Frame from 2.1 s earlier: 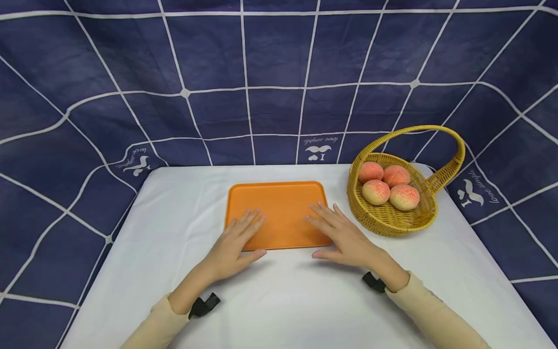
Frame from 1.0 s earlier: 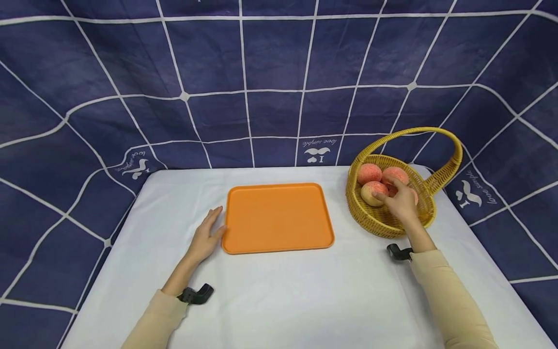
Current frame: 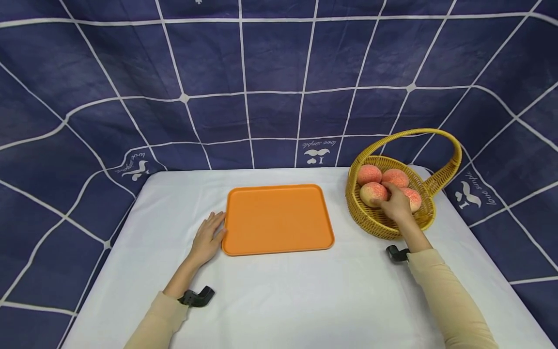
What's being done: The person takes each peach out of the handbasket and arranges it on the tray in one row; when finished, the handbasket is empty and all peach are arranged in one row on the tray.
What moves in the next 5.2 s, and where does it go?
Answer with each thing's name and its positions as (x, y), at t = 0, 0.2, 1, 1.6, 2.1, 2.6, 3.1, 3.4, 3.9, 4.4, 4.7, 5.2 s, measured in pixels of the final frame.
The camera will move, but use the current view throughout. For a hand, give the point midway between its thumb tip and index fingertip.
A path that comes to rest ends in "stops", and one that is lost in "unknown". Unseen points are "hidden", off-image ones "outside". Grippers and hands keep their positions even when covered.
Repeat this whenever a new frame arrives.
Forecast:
pale yellow-pink peach: (374, 195) (373, 195) (376, 193) (373, 193) (314, 195) (260, 202) (241, 205) stops
right hand: (379, 192) (378, 192) (381, 192) (379, 194) (316, 195) (258, 202) (236, 206) (234, 206) (234, 204) (249, 204) (275, 210) (351, 195)

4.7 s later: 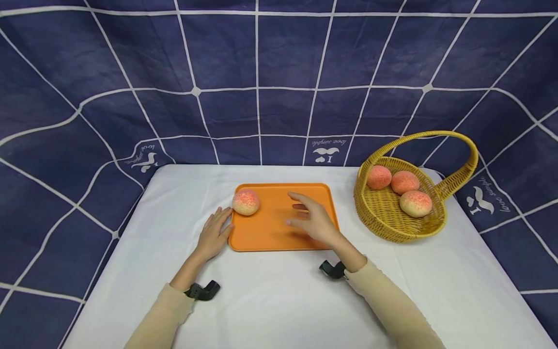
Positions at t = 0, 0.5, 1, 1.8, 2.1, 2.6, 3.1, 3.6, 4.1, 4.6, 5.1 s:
pale yellow-pink peach: (416, 204) (416, 204) (416, 204) (412, 203) (410, 202) (408, 202) (406, 201) (414, 196) (379, 194) (319, 188) (284, 189)
right hand: (284, 209) (362, 196) (408, 186) (420, 191) (414, 196) (411, 200) (410, 197) (420, 192) (383, 193) (318, 187) (280, 188)

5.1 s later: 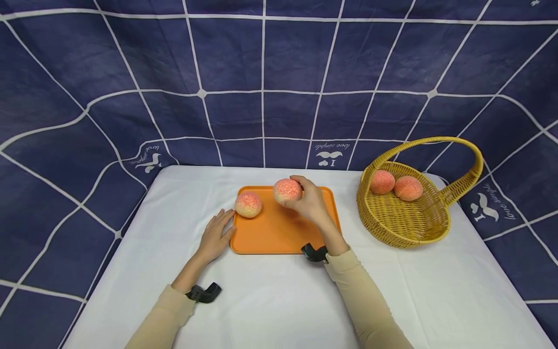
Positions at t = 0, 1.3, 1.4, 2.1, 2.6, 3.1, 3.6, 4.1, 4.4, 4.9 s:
pale yellow-pink peach: (288, 192) (275, 202) stops
right hand: (283, 190) (270, 201) (270, 201) (272, 202) (277, 198) (296, 193) (377, 195) (408, 160) (396, 157) (390, 165)

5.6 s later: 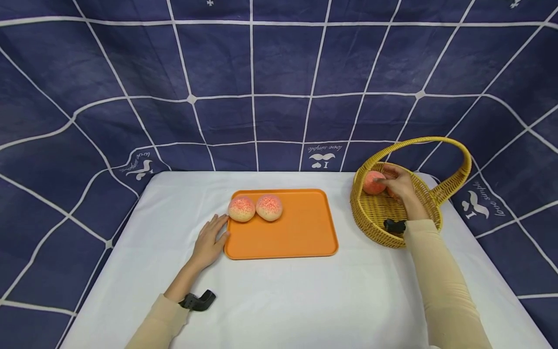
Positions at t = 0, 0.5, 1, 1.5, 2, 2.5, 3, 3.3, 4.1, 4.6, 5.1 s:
deep pink peach: (374, 182) (373, 184) (371, 185) (380, 176) (400, 190) (358, 195) (309, 196) (301, 198) (296, 207) stops
right hand: (380, 172) (375, 179) (370, 183) (380, 172) (403, 186) (359, 195) (308, 194) (298, 197) (294, 205) stops

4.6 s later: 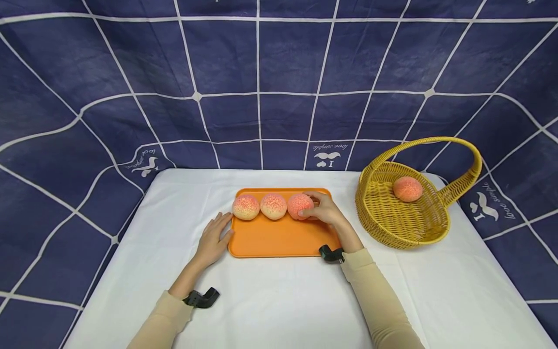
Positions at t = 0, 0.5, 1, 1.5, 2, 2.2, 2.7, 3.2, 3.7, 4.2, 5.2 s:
deep pink peach: (407, 189) (407, 189) (407, 189) (407, 189) (407, 189) (407, 189) (407, 189) (407, 189) (408, 188) (404, 187) (407, 178)
right hand: (298, 204) (299, 204) (308, 197) (322, 200) (396, 191) (421, 177) (424, 160) (420, 166) (416, 176) (408, 183) (414, 175)

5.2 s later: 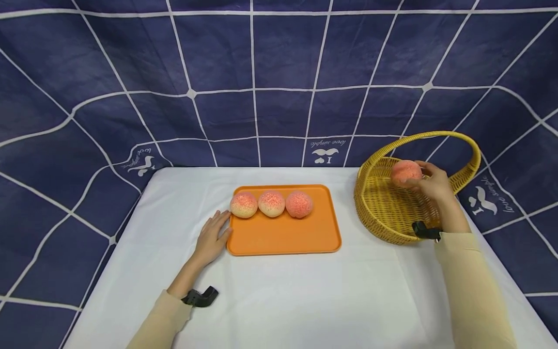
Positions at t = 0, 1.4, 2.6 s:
deep pink peach: (405, 174) (330, 197) (325, 202)
right hand: (412, 171) (332, 195) (326, 199)

